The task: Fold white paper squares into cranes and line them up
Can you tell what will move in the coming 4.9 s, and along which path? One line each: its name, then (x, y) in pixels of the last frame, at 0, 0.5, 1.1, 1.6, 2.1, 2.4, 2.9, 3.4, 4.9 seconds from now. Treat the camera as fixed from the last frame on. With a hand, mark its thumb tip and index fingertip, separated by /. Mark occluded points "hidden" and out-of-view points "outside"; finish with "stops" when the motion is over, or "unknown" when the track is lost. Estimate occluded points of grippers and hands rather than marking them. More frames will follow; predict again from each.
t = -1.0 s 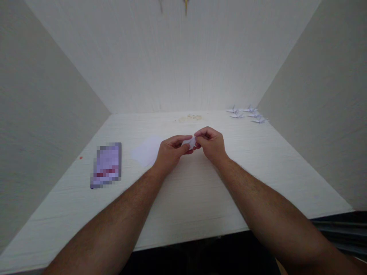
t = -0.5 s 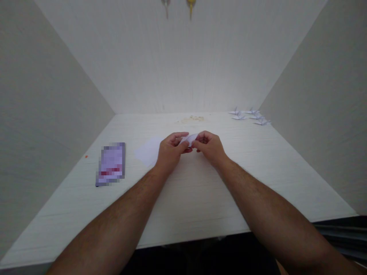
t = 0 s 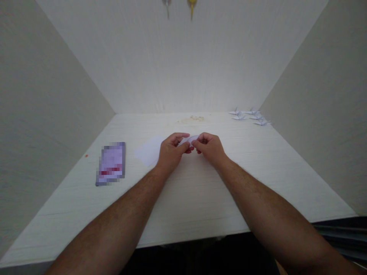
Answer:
left hand: (193, 144)/(189, 136) (193, 144)/(189, 136) (191, 144)/(188, 136) (192, 144)/(189, 137) (192, 144)/(190, 138) (192, 143)/(188, 139) (193, 142)/(190, 138) (196, 142)/(192, 143) (193, 141)/(190, 143)
right hand: (192, 142)/(197, 145) (195, 139)/(199, 142) (199, 137)/(200, 138) (199, 137)/(200, 140) (198, 141)/(196, 138) (200, 141)/(196, 140) (199, 142)/(195, 142) (192, 141)/(195, 141) (194, 138)/(196, 137)

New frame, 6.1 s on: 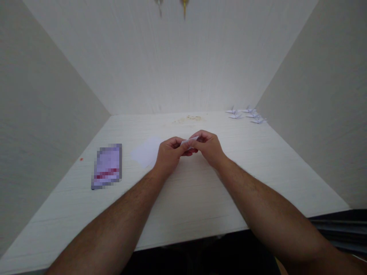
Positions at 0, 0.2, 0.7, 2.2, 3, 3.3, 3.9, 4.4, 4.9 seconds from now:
right hand: (187, 142)/(191, 142) (190, 139)/(192, 141) (189, 141)/(192, 140) (189, 141)/(193, 144) (200, 129)/(196, 139) (189, 141)/(197, 145) stops

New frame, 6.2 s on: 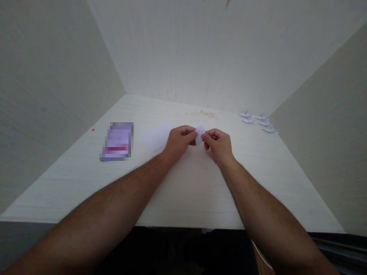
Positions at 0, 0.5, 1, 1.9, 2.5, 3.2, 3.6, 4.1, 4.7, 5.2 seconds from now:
partly folded white paper crane: (200, 134) (200, 133) (199, 134) (200, 134) (199, 136) (200, 140) (199, 149) (199, 170) (202, 178) (204, 183)
left hand: (199, 133)/(197, 134) (200, 132)/(200, 134) (201, 132)/(200, 133) (201, 133)/(198, 133) (200, 133)/(195, 136) (203, 140)/(200, 134) (202, 147)/(202, 144) (203, 165)/(201, 162) (201, 181)/(204, 169) (204, 183)/(206, 173)
right hand: (202, 135)/(204, 137) (202, 135)/(205, 135) (201, 136)/(202, 134) (202, 138)/(202, 137) (203, 138)/(200, 137) (198, 139)/(201, 140) (202, 152)/(202, 150) (202, 171)/(202, 168) (205, 182)/(206, 176) (207, 185)/(208, 179)

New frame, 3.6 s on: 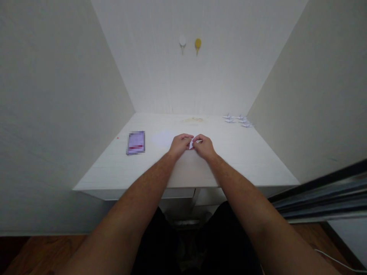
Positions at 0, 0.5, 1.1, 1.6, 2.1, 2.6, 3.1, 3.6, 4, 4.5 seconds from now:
partly folded white paper crane: (192, 142) (192, 154) (194, 159) (195, 161) (197, 166) (201, 161) (193, 146) (191, 131) stops
left hand: (193, 140)/(193, 138) (193, 149)/(193, 149) (194, 161)/(195, 153) (195, 161)/(196, 155) (196, 169)/(198, 160) (200, 163)/(201, 155) (193, 148)/(194, 141) (191, 136)/(191, 128) stops
right hand: (194, 144)/(194, 142) (194, 155)/(194, 154) (196, 161)/(197, 157) (197, 163)/(198, 158) (200, 169)/(199, 165) (206, 164)/(204, 159) (196, 148)/(196, 144) (190, 138)/(193, 135) stops

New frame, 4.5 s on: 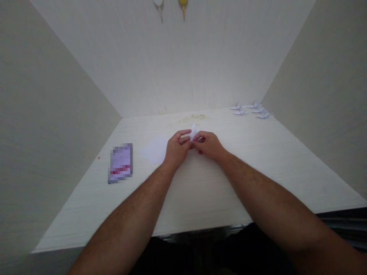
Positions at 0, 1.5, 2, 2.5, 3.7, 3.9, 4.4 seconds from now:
right hand: (192, 143)/(194, 143) (195, 141)/(195, 142) (194, 141)/(195, 142) (193, 141)/(196, 141) (199, 134)/(200, 135) (197, 136)/(197, 135) (194, 139)/(190, 136)

